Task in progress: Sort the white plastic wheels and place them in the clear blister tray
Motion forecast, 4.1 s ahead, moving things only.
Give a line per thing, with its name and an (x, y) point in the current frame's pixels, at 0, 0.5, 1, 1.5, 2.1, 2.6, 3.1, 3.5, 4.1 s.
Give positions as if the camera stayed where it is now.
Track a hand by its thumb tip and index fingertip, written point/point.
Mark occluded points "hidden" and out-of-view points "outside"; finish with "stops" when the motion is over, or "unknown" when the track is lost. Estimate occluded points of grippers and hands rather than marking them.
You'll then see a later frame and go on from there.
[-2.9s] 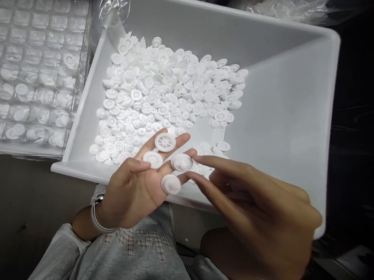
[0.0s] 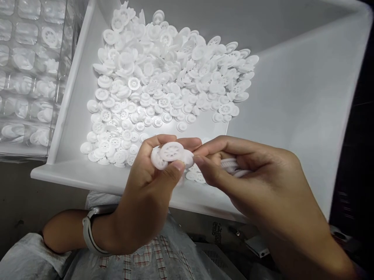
handful of white plastic wheels: (168, 156) (168, 153) (159, 152) (176, 163) (170, 161) (175, 162) (176, 160) (180, 154) (180, 154)
white plastic wheel: hidden hidden hidden hidden (212, 140) (216, 147) (209, 145) (203, 142) (203, 143)
small bunch of white plastic wheels: (231, 166) (238, 165) outside hidden hidden (256, 135) (247, 135) (290, 145) hidden
left hand: (187, 153)/(181, 142) (190, 152)/(179, 135) (160, 137)/(163, 118) (173, 143)/(188, 140) (172, 148)/(185, 125) (179, 150)/(190, 130) (179, 150)/(186, 124) (179, 149)/(183, 121) (174, 150)/(186, 121)
right hand: (190, 154)/(192, 165) (185, 162)/(189, 160) unknown

